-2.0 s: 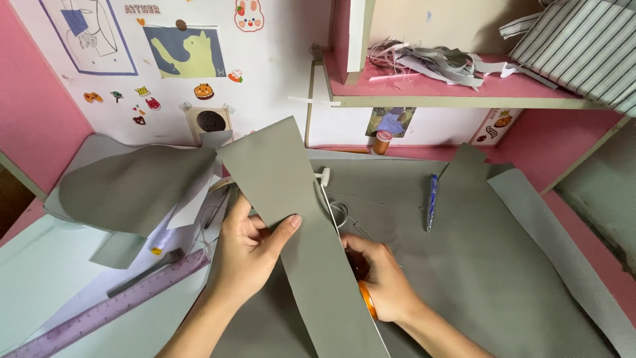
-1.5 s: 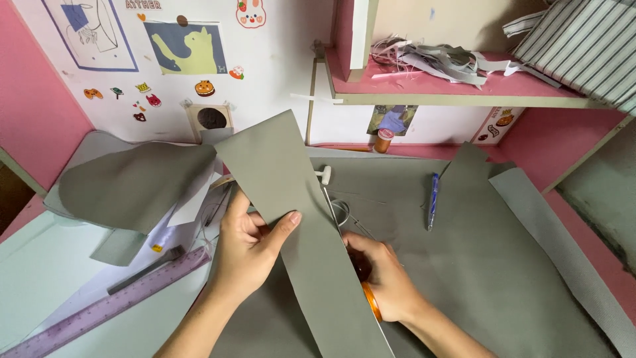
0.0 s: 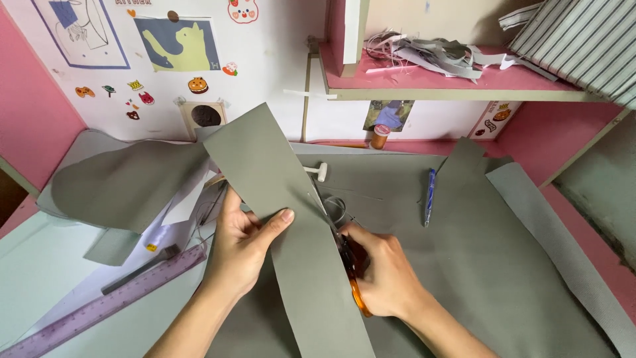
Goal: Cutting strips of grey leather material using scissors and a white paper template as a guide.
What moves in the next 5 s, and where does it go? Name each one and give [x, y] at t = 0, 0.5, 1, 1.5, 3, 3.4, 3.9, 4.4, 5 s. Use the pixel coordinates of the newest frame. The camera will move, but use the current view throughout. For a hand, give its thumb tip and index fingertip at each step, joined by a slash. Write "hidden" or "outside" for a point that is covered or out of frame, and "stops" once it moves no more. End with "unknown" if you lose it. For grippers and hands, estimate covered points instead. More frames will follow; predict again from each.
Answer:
grey leather strip with white paper template: [303, 244] [304, 244] [303, 244] [320, 252] [320, 260] [340, 255] [334, 245] [350, 246] [330, 251]
orange-handled scissors: [344, 251] [340, 248] [356, 235] [359, 243] [374, 221] [382, 215] [378, 217] [432, 201] [404, 207]
left hand: [290, 214]/[268, 173] [290, 215]/[268, 174] [293, 221]/[275, 176] [315, 240]/[305, 205] [296, 250]/[325, 244] [300, 273]/[342, 241] [301, 231]/[309, 208] [257, 212]/[285, 239] [329, 277]/[333, 241]
right hand: [346, 272]/[340, 256] [348, 272]/[336, 254] [340, 246]/[340, 257] [331, 266]/[338, 262] [353, 238]/[357, 240] [363, 231]/[356, 229] [356, 230]/[356, 227] [403, 208]/[408, 200] [385, 223]/[386, 204]

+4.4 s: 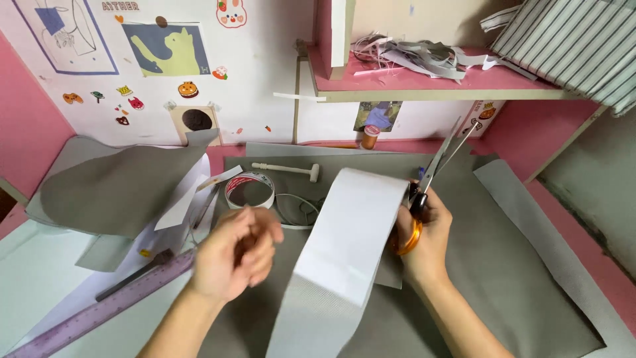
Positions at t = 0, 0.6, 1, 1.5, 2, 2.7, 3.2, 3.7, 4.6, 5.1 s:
grey leather strip with white paper template: [343, 244] [323, 249] [298, 202] [308, 219] [284, 209] [253, 194] [251, 188] [247, 186] stops
orange-handled scissors: [420, 197] [394, 204] [360, 218] [353, 223] [366, 209] [329, 255] [328, 251] [329, 257] [325, 252] [324, 251]
left hand: [250, 212]/[278, 238] [322, 274]/[326, 239] [304, 231]/[301, 205] [315, 246]/[312, 206] [283, 215]/[272, 208] [261, 206]/[246, 215] [260, 205]/[244, 203] [257, 203]/[244, 188] [253, 201]/[231, 176] [252, 201]/[228, 173]
right hand: [393, 205]/[398, 197] [376, 220]/[376, 201] [331, 242]/[334, 219] [325, 240]/[336, 235] [347, 225]/[340, 215] [311, 274]/[328, 272] [317, 276]/[335, 274] [315, 284]/[329, 277] [306, 271]/[320, 274] [301, 271]/[324, 275]

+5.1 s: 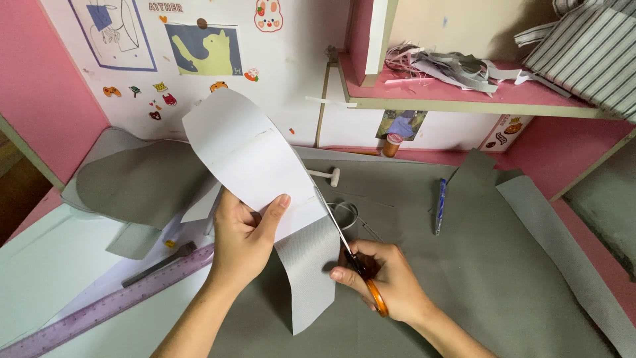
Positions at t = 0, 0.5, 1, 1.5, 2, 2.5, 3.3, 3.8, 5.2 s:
grey leather strip with white paper template: [276, 184] [279, 186] [276, 184] [278, 187] [279, 187] [293, 194] [297, 196] [306, 206] [317, 212]
left hand: [285, 200]/[263, 172] [289, 202]/[271, 183] [288, 203]/[267, 176] [294, 205]/[276, 180] [292, 204]/[273, 175] [304, 211]/[287, 182] [302, 210]/[282, 170] [314, 220]/[297, 178] [326, 234]/[312, 189]
right hand: [327, 273]/[348, 279] [328, 271]/[354, 278] [328, 272]/[348, 278] [327, 272]/[344, 276] [325, 273]/[348, 276] [330, 265]/[344, 270] [335, 269]/[342, 273] [330, 264]/[336, 259] [341, 263]/[334, 254]

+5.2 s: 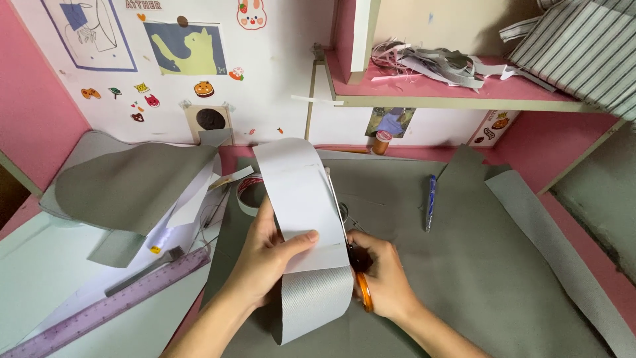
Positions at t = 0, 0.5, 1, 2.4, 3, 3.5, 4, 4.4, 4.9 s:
grey leather strip with white paper template: [306, 214] [310, 225] [294, 227] [274, 201] [280, 207] [281, 205] [289, 210] [291, 211] [296, 214]
orange-handled scissors: [352, 254] [351, 254] [343, 261] [343, 267] [345, 266] [343, 264] [342, 261] stops
left hand: [316, 236]/[301, 190] [310, 234]/[301, 190] [299, 216]/[292, 202] [289, 212]/[272, 195] [300, 218]/[290, 206] [298, 218]/[286, 199] [307, 226]/[292, 194] [308, 228]/[291, 193] [312, 230]/[295, 197]
right hand: [332, 265]/[325, 255] [337, 265]/[330, 261] [344, 274]/[337, 278] [333, 283]/[318, 272] [320, 279]/[318, 272] [329, 278]/[320, 270] [325, 266]/[325, 270] [319, 266]/[319, 262] [326, 261]/[326, 269]

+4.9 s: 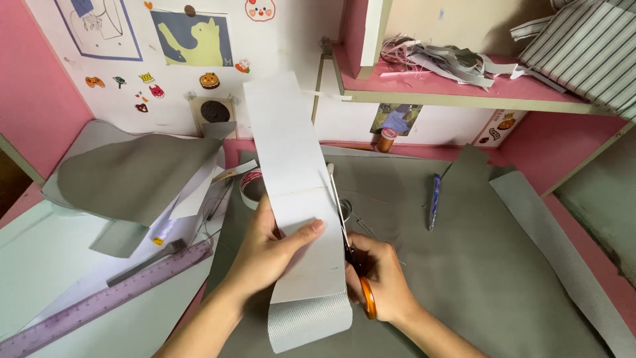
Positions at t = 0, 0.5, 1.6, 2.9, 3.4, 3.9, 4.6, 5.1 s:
grey leather strip with white paper template: [303, 209] [305, 211] [314, 217] [344, 248] [368, 228] [386, 225] [380, 240] [387, 259]
orange-handled scissors: [350, 254] [351, 253] [355, 253] [397, 210] [452, 199] [472, 193] [441, 197] [443, 195]
left hand: [320, 225]/[302, 191] [320, 227]/[305, 190] [328, 234]/[313, 191] [354, 269]/[346, 202] [343, 266]/[351, 245] [326, 238]/[345, 229] [352, 307]/[364, 243] [322, 329]/[349, 347]
right hand: [333, 257]/[332, 264] [332, 257]/[326, 250] [337, 263]/[329, 246] [368, 211]/[391, 229] [422, 194]/[440, 214] [440, 190]/[454, 203] [412, 199]/[418, 210] [419, 192]/[426, 196]

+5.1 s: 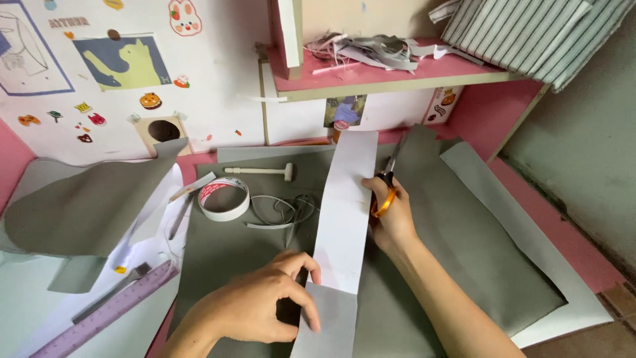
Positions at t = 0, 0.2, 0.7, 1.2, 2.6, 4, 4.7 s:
grey leather strip with white paper template: [340, 249] [339, 254] [338, 251] [342, 236] [330, 197] [328, 196] [330, 216]
orange-handled scissors: [386, 179] [378, 185] [368, 189] [368, 190] [403, 183] [385, 183] [371, 193]
left hand: [286, 327]/[312, 338] [296, 307]/[336, 302] [314, 283]/[342, 282] [325, 275]/[344, 265] [297, 211]/[292, 203] [303, 226]/[291, 183] [262, 228]/[324, 205]
right hand: [363, 181]/[370, 183] [356, 188]/[368, 194] [352, 196]/[363, 200] [353, 197]/[362, 201] [377, 174]/[378, 175] [337, 183]/[359, 180] [338, 208]/[346, 206]

